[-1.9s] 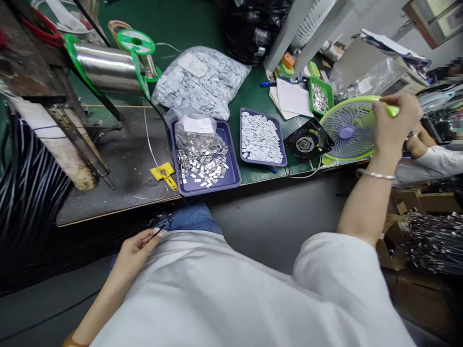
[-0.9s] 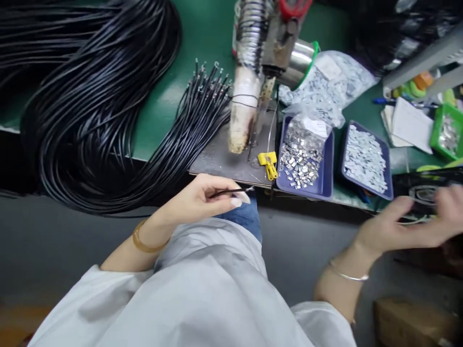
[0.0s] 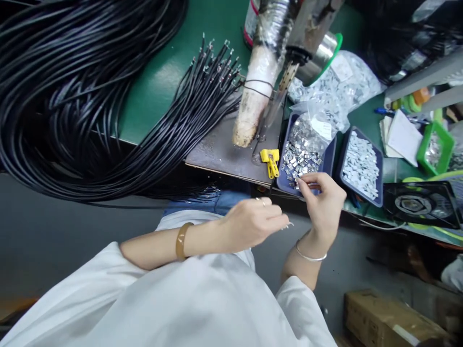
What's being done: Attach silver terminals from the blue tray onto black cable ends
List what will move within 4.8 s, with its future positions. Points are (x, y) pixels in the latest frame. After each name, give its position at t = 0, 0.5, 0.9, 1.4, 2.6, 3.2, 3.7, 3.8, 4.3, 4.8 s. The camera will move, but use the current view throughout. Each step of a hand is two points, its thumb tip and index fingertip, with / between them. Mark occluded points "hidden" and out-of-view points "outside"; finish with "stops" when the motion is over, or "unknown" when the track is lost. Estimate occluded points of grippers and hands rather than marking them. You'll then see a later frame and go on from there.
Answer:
single black cable: (275, 224) (226, 173) (234, 180) (233, 183) (232, 167) (234, 162) (235, 161) (234, 162) (234, 162) (234, 168)
small silver terminal: hidden (296, 173) (256, 176) (256, 179) (250, 167) (254, 161) (255, 159) (254, 160) (254, 159) (254, 166)
thin metal pick: hidden hidden hidden hidden (251, 176) (256, 166) hidden hidden hidden hidden
left hand: (278, 216)/(276, 226) (240, 172)/(239, 173) (254, 182)/(251, 184) (253, 184)/(252, 190) (249, 172)/(246, 174) (250, 164)/(251, 167) (251, 161)/(252, 164) (251, 162)/(252, 165) (250, 162)/(253, 165) (251, 172)/(250, 174)
right hand: (301, 180)/(300, 184) (292, 173)/(295, 179) (257, 179)/(257, 178) (257, 182)/(255, 180) (251, 179)/(252, 180) (254, 171)/(255, 168) (254, 169)/(254, 165) (253, 170)/(253, 167) (253, 167)/(253, 163) (258, 171)/(260, 169)

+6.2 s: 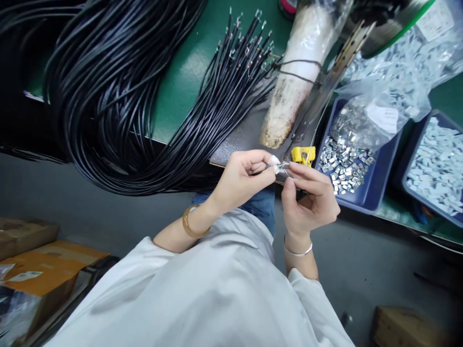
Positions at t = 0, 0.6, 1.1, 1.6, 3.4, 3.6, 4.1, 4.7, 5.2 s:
single black cable: (260, 168) (262, 165) (262, 162) (262, 167) (247, 183) (251, 180) (253, 181) (255, 176) (257, 166)
small silver terminal: (284, 166) (285, 164) (287, 161) (285, 162) (275, 184) (280, 181) (281, 177) (282, 174) (282, 163)
thin metal pick: (287, 174) (288, 173) (289, 171) (287, 169) hidden (319, 182) (300, 167) (285, 181) (284, 168)
left hand: (280, 170)/(274, 176) (283, 169)/(278, 168) (285, 166)/(277, 169) (281, 168)/(278, 170) (268, 187)/(265, 186) (274, 188)/(267, 191) (278, 186)/(265, 191) (277, 183)/(276, 183) (278, 167)/(281, 170)
right hand: (285, 179)/(290, 181) (286, 177)/(290, 180) (286, 176)/(291, 178) (285, 175)/(288, 176) (302, 198)/(305, 188) (304, 200)/(302, 196) (276, 186)/(273, 184) (289, 186)/(293, 187) (281, 174)/(284, 174)

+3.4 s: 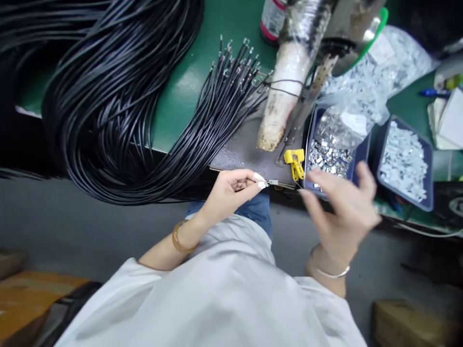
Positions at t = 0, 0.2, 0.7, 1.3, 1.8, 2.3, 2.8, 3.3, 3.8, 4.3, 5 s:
single black cable: (248, 183) (251, 180) (253, 181) (255, 176) (256, 168) (256, 168) (256, 166) (257, 166) (255, 175) (257, 186) (258, 170)
small silver terminal: (273, 182) (277, 179) (278, 176) (278, 173) (277, 163) (277, 164) (279, 161) (278, 162) (280, 167) (278, 172) (280, 163)
thin metal pick: hidden (311, 177) (293, 166) (282, 179) (280, 168) (279, 169) (281, 167) (281, 168) (311, 164) (311, 173) (281, 170)
left hand: (268, 185)/(264, 185) (272, 186)/(266, 190) (277, 184)/(265, 190) (275, 181)/(274, 182) (274, 167)/(277, 170) (274, 166)/(275, 171) (274, 166)/(277, 170) (271, 165)/(278, 163) (274, 173)/(281, 176) (266, 184)/(276, 176) (279, 169)/(276, 171)
right hand: (298, 193)/(299, 184) (300, 194)/(298, 190) (274, 184)/(271, 182) (285, 183)/(289, 183) (277, 173)/(280, 173) (278, 174)/(280, 174) (280, 173)/(283, 173) (280, 173)/(282, 177) (296, 178)/(298, 176) (316, 178)/(322, 171) (281, 176)/(284, 175)

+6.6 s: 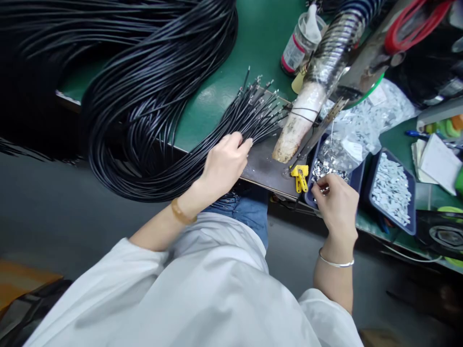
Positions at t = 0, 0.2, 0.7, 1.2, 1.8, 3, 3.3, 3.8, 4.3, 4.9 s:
single black cable: (250, 141) (239, 147) (224, 149) (269, 185) (269, 190) (265, 195) (268, 195) (268, 183) (270, 176) (271, 173)
small silver terminal: hidden hidden (327, 189) (291, 184) (288, 185) (288, 193) (292, 196) (289, 182) (288, 177) (291, 173)
left hand: (240, 151)/(249, 144) (225, 156)/(235, 148) (240, 154)/(230, 146) (290, 189)/(284, 189) (283, 190)/(287, 190) (289, 202)/(282, 200) (291, 203)/(281, 202) (290, 186)/(286, 189) (286, 180)/(285, 183) (286, 176)/(284, 181)
right hand: (317, 186)/(318, 191) (317, 185)/(320, 190) (327, 185)/(333, 192) (292, 188)/(292, 187) (287, 188)/(287, 189) (306, 197)/(300, 200) (300, 203)/(304, 206) (294, 195)/(298, 194) (287, 189)/(291, 192) (288, 185)/(292, 185)

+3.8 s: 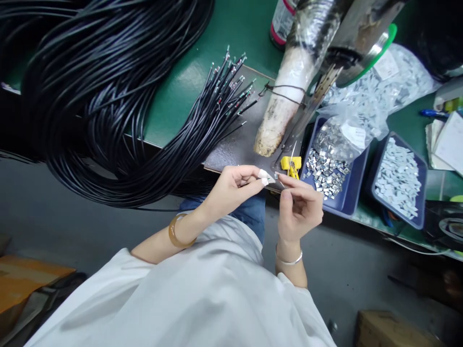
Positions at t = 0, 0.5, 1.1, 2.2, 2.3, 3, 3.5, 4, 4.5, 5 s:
single black cable: (250, 180) (253, 173) (254, 169) (251, 169) (251, 170) (252, 172) (252, 171) (252, 174) (253, 234) (215, 186)
small silver terminal: (274, 178) (274, 173) (277, 168) (273, 168) (273, 169) (276, 171) (276, 170) (276, 172) (281, 244) (236, 183)
yellow plastic clip: (291, 166) (291, 166) (291, 166) (291, 166) (291, 166) (291, 166) (291, 166) (291, 166) (286, 169) (283, 172)
left hand: (275, 184)/(271, 186) (271, 176)/(271, 180) (270, 172)/(269, 177) (269, 173)/(268, 178) (269, 174)/(267, 178) (270, 175)/(270, 176) (271, 173)/(270, 175) (272, 179)/(269, 183) (269, 239)/(271, 243) (231, 192)/(231, 189)
right hand: (281, 192)/(285, 192) (274, 186)/(277, 190) (274, 181)/(278, 182) (274, 181)/(277, 185) (275, 182)/(277, 185) (274, 180)/(275, 179) (274, 181)/(277, 182) (282, 183)/(282, 183) (280, 175)/(295, 187) (276, 184)/(290, 199)

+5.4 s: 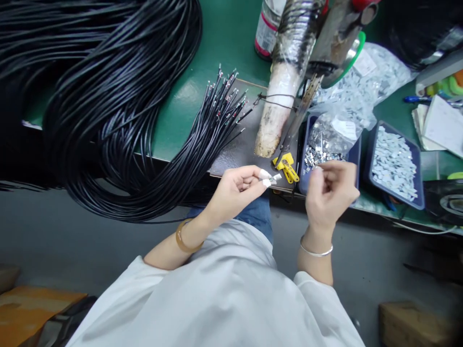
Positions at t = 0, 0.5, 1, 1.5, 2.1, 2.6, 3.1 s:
small silver terminal: (277, 177) (280, 169) (278, 168) (278, 170) (277, 169) (279, 183) (276, 179)
left hand: (273, 186)/(270, 185) (274, 176)/(273, 178) (276, 174)/(273, 176) (276, 175)/(272, 180) (274, 174)/(272, 178) (281, 189)/(274, 194) (271, 188)/(275, 186)
right hand: (309, 169)/(316, 171) (281, 182)/(285, 183) (280, 178)/(283, 179) (279, 181)/(282, 182) (280, 181)/(282, 184) (279, 189)/(279, 185) (286, 186)/(290, 186)

